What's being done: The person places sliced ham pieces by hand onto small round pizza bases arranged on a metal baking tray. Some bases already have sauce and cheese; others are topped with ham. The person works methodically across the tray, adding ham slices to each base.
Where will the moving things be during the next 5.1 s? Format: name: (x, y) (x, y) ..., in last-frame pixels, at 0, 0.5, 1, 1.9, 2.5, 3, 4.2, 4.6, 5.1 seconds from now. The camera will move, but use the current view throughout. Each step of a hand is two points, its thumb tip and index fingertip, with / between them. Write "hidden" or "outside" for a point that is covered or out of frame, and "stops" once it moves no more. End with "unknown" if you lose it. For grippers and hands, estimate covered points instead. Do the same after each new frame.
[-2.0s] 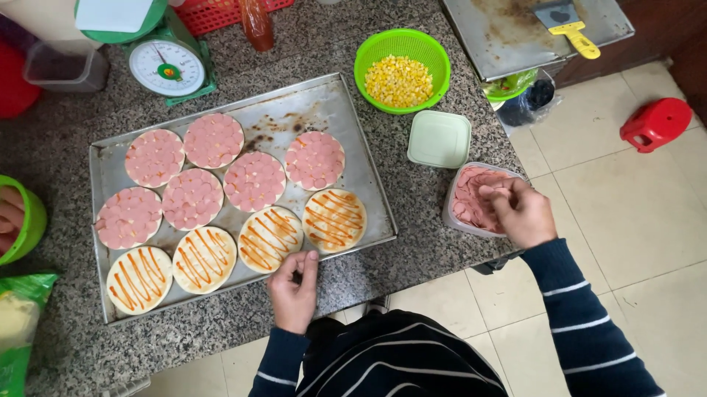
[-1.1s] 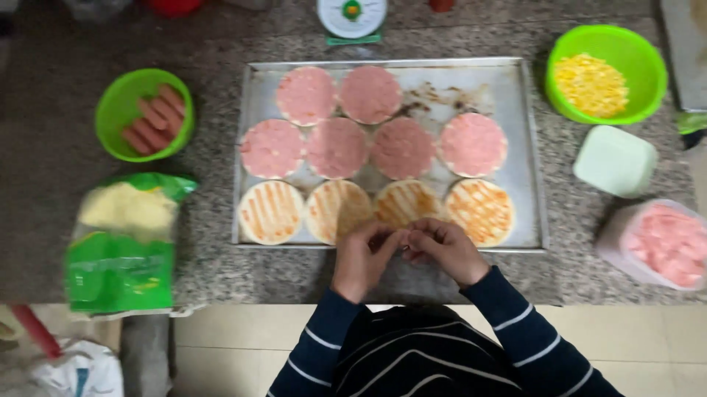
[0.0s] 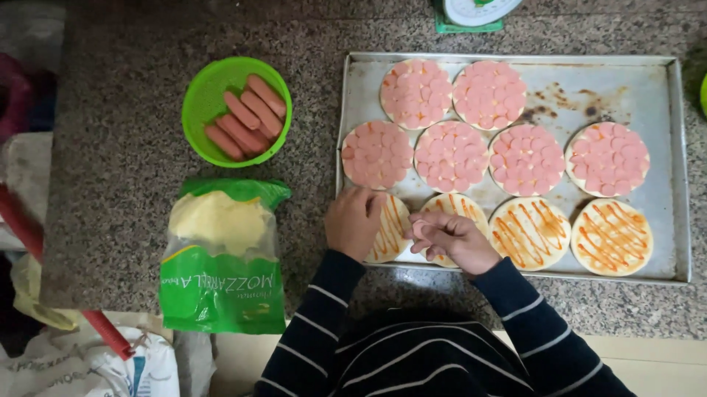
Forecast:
left hand: (382, 200)/(373, 204) (376, 198)/(364, 207) (405, 214)/(396, 215) (409, 226)/(404, 226) (383, 210)/(372, 214) (380, 209)/(367, 216) (354, 214)/(351, 221) (377, 223)/(369, 227) (377, 218)/(366, 223)
right hand: (422, 231)/(410, 219) (417, 232)/(410, 224) (423, 210)/(413, 217) (415, 214)/(414, 215) (426, 215)/(424, 207) (423, 216)/(419, 213) (423, 216)/(416, 221) (421, 227)/(418, 219) (415, 233)/(411, 225)

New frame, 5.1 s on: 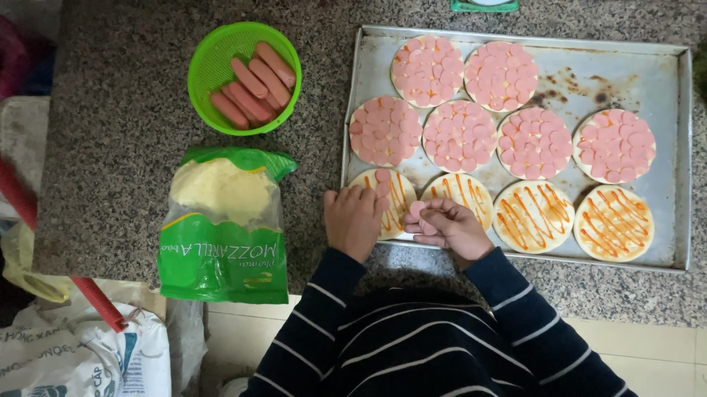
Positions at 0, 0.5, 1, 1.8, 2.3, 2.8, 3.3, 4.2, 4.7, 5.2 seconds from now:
first handful of ham slices: (422, 215) (410, 228) (418, 222) (408, 227) (422, 227) (423, 229) (414, 213) (419, 211) (420, 209) (412, 207)
left hand: (382, 197)/(371, 202) (407, 224)/(403, 218) (384, 211)/(381, 220) (401, 223)/(394, 225) (377, 222)/(373, 232) (381, 225)/(371, 236) (414, 227)/(408, 224) (351, 184)/(348, 186) (368, 177)/(360, 181) (367, 173)/(356, 182)
right hand: (420, 213)/(416, 207) (410, 225)/(403, 216) (418, 218)/(411, 214) (411, 228)/(405, 221) (423, 221)/(412, 221) (425, 222)/(415, 216) (421, 212)/(408, 198) (420, 203)/(414, 205) (420, 206)/(415, 198) (417, 206)/(410, 197)

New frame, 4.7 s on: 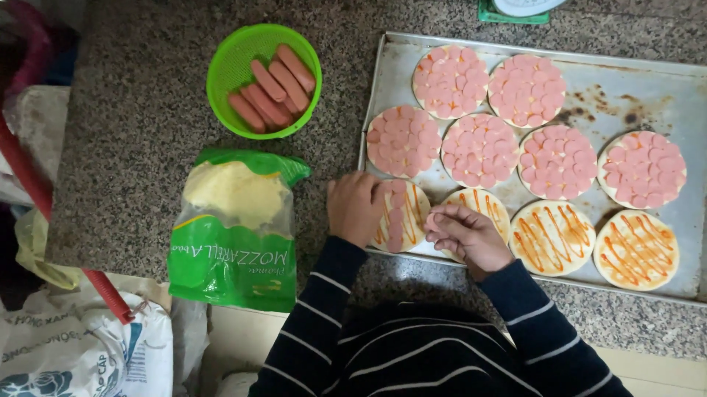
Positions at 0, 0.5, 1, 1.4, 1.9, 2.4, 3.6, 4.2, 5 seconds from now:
first handful of ham slices: (435, 222) (427, 219) (426, 223) (428, 222) (424, 221) (425, 223) (420, 215) (419, 215) (413, 216)
left hand: (384, 187)/(375, 190) (383, 183)/(371, 191) (397, 189)/(387, 189) (381, 199)/(382, 189) (406, 203)/(406, 200) (415, 217)/(415, 217) (371, 190)/(362, 199) (372, 189)/(362, 198) (395, 201)/(386, 198)
right hand: (436, 219)/(430, 210) (433, 219)/(425, 209) (435, 210)/(424, 215) (433, 209)/(425, 211) (431, 211)/(421, 210) (425, 215)/(421, 205) (421, 219)/(418, 204) (420, 218)/(417, 206) (416, 220)/(412, 211)

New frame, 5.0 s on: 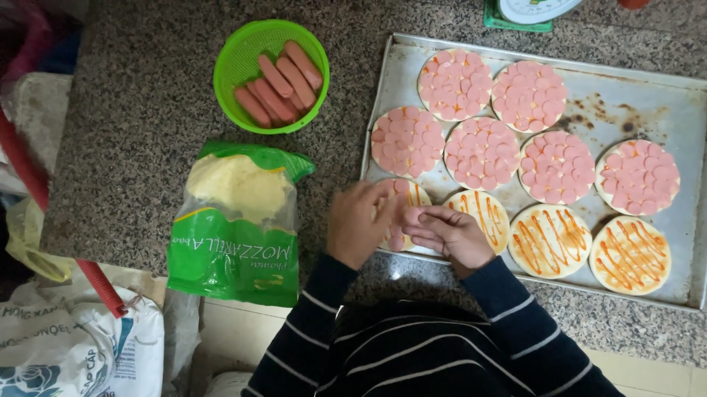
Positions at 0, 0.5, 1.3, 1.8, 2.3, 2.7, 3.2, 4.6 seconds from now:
first handful of ham slices: (414, 216) (409, 219) (416, 220) (413, 221) (406, 227) (404, 232) (405, 235) (410, 228)
left hand: (398, 201)/(390, 198) (399, 210)/(395, 208) (373, 197)/(359, 204) (370, 200)/(359, 206) (401, 220)/(402, 211) (397, 223)/(393, 228) (402, 227)/(401, 229) (367, 219)/(359, 220)
right hand: (418, 220)/(414, 212) (414, 222)/(409, 214) (420, 219)/(414, 212) (417, 220)/(414, 214) (412, 221)/(406, 218) (408, 226)/(404, 222) (408, 230)/(404, 225) (411, 219)/(409, 217)

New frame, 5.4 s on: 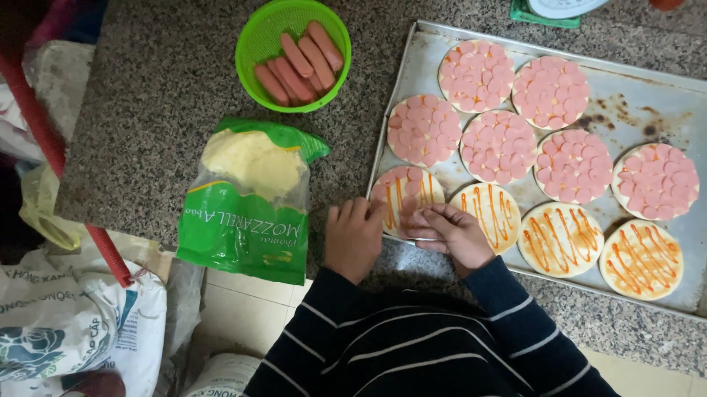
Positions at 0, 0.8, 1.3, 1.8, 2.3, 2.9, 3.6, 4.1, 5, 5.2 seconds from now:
left hand: (384, 213)/(381, 207) (402, 219)/(399, 213) (367, 212)/(363, 215) (392, 221)/(385, 228) (379, 209)/(370, 227) (373, 211)/(365, 219) (502, 258)/(500, 250) (679, 325)/(673, 319) (684, 347)/(670, 334) (681, 345)/(668, 329)
right hand: (423, 211)/(418, 209) (410, 224)/(407, 217) (422, 216)/(417, 213) (423, 216)/(417, 215) (426, 212)/(420, 213) (430, 212)/(422, 213) (572, 254)/(562, 248) outside outside outside

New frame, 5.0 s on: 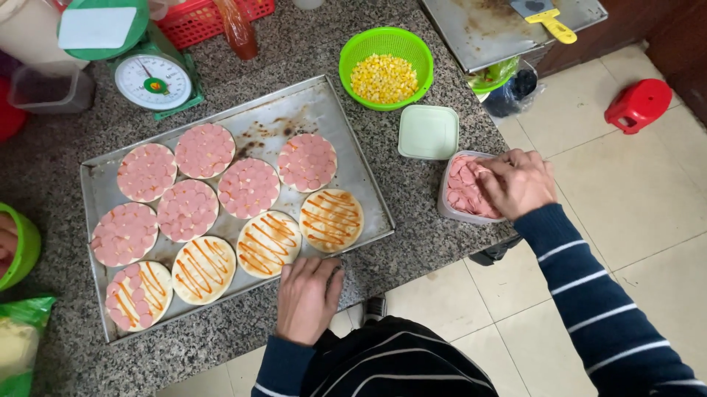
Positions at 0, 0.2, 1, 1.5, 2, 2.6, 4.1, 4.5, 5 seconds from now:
second handful of ham slices: (482, 171) (501, 161) (494, 171) (369, 228) (283, 264) (199, 284) (147, 312) (177, 294) (179, 289)
left hand: (342, 272)/(340, 266) (342, 272)/(340, 263) (347, 274)/(347, 263) (349, 234)/(342, 221) (221, 287)/(223, 285) (116, 327)/(123, 328) (113, 315)/(121, 307) (96, 306)/(96, 317) (129, 287)/(127, 290)
right hand: (482, 175)/(481, 165) (507, 165)/(503, 165) (499, 155)/(486, 162) (376, 198)/(373, 218) (272, 250)/(277, 256) (190, 282)/(195, 281) (152, 287)/(156, 309) (170, 287)/(172, 289) (176, 289)/(176, 274)

